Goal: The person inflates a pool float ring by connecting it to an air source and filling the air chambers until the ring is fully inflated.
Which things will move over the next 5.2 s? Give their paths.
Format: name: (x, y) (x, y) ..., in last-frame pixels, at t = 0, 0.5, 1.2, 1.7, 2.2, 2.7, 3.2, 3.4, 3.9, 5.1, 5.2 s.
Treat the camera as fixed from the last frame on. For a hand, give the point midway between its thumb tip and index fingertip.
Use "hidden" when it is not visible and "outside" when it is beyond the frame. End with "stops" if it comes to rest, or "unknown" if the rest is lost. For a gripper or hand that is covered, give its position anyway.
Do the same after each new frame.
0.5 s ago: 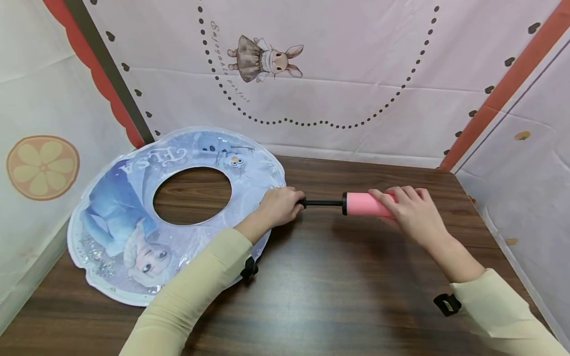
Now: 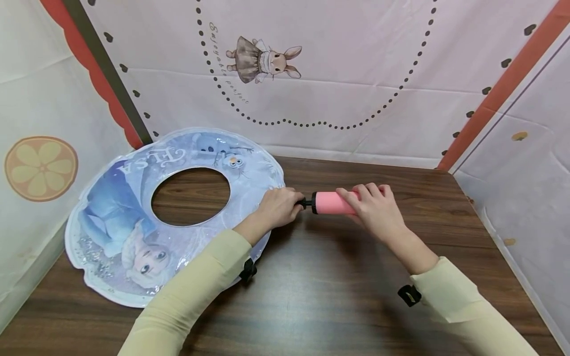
pink hand air pump: (342, 203) (337, 203) (356, 204) (376, 202) (382, 202) (352, 204) (335, 205) (336, 207) (347, 206) (382, 201) (376, 200)
right hand: (341, 202) (334, 203) (361, 207) (387, 203) (394, 205) (354, 204) (329, 206) (331, 208) (348, 208) (392, 203) (385, 203)

